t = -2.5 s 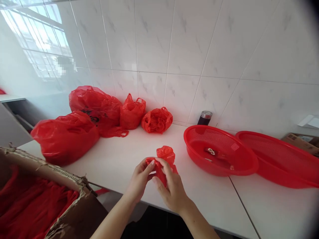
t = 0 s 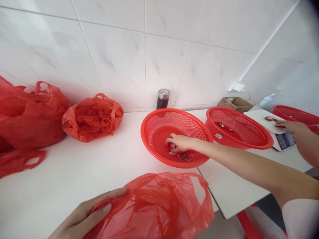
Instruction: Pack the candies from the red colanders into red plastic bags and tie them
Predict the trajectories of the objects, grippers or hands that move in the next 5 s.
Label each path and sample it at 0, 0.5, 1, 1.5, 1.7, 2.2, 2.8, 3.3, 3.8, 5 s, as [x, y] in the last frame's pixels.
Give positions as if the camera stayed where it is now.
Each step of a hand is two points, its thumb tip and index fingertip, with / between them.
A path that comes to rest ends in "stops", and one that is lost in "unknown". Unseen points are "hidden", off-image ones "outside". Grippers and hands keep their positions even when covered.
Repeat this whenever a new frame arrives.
small red plastic bag: hidden [154, 202] [149, 202] [145, 202] [148, 200] [144, 201] [148, 199] [124, 222] hidden [137, 219]
dark red and white candy packets: [173, 147] [165, 136] [138, 195] [138, 195] [138, 195] [138, 195] [138, 195] [134, 195] hidden hidden
red candy packets: [184, 156] [184, 156] [183, 149] [183, 139] [175, 133] [141, 198] [141, 198] [136, 207] hidden hidden
small red and gold candy: [188, 152] [188, 152] [188, 152] [188, 152] [188, 152] [177, 155] [153, 160] hidden hidden hidden
right hand: [172, 153]/[168, 145] [162, 144]/[157, 136] [182, 159]/[172, 140] [182, 144]/[178, 139] [169, 142]/[166, 135] [154, 157]/[151, 148] [154, 161]/[157, 158] [179, 178]/[177, 178] [170, 140]/[183, 132] [175, 158]/[178, 159]

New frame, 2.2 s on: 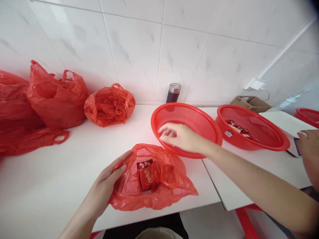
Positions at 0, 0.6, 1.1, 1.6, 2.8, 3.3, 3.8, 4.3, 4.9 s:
small red plastic bag: [152, 178] [155, 177] [138, 185] [118, 225] [148, 187] [139, 197] [133, 217] [122, 218] [117, 183]
small red and gold candy: [183, 142] [164, 140] hidden hidden hidden hidden hidden hidden hidden
left hand: [127, 162]/[131, 151] [117, 181]/[120, 175] [68, 186]/[71, 186] unknown
right hand: [163, 143]/[160, 135] [164, 145]/[166, 143] [186, 161]/[184, 161] [191, 105]/[202, 98] [185, 140]/[187, 143] [173, 137]/[174, 137] [137, 174]/[141, 166] [120, 143]/[126, 144] [145, 143]/[134, 140]

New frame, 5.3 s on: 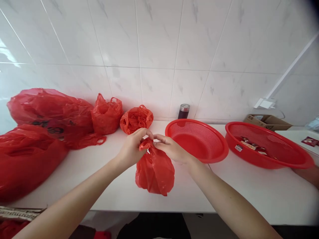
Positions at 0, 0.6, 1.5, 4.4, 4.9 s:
small red plastic bag: [155, 170] [146, 179] [151, 179] [108, 136] [108, 136]
small red plastic bag: hidden hidden hidden [157, 148] [197, 175]
crumpled red plastic bag: hidden hidden hidden [144, 144] [145, 134]
left hand: [144, 145]/[152, 142] [130, 165]/[129, 175] [133, 172]/[133, 172] [144, 135]/[145, 138] unknown
right hand: [153, 143]/[148, 143] [178, 168]/[180, 176] [170, 165]/[169, 166] [160, 153]/[161, 146] [195, 151]/[191, 153]

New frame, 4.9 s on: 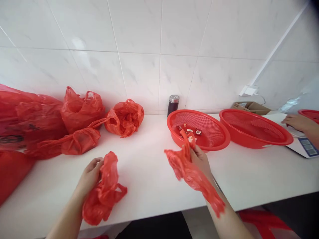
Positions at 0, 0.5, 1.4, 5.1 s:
small red plastic bag: [192, 173] [173, 157] [161, 169] [176, 165]
crumpled red plastic bag: [130, 134] [129, 122] [153, 139] [153, 139]
right hand: [188, 146]/[184, 148] [182, 153]/[180, 153] [172, 171]/[168, 167] [190, 139]/[188, 136]

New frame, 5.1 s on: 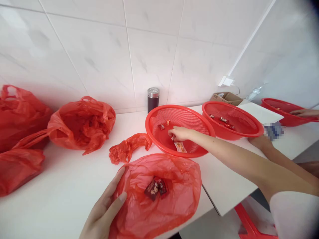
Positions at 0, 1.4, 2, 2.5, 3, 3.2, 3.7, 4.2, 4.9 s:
small red plastic bag: [157, 195] hidden [154, 202] [154, 205] [149, 221] [151, 232] [163, 235] hidden hidden
dark wrapped candies: [156, 188] [156, 188] [156, 188] [156, 188] [158, 194] [157, 195] [161, 196] hidden hidden
small red candies: [165, 125] [164, 127] [137, 200] [137, 200] [138, 198] [136, 203] hidden hidden hidden
orange and white snack packet: [180, 147] [180, 147] [181, 145] [168, 152] [139, 235] outside outside hidden hidden
right hand: [174, 140]/[171, 137] [161, 130]/[162, 128] [165, 143]/[166, 139] [161, 148]/[160, 146] [196, 188]/[185, 171] [206, 185]/[196, 179] [200, 188]/[197, 193] [248, 174]/[221, 158] unknown

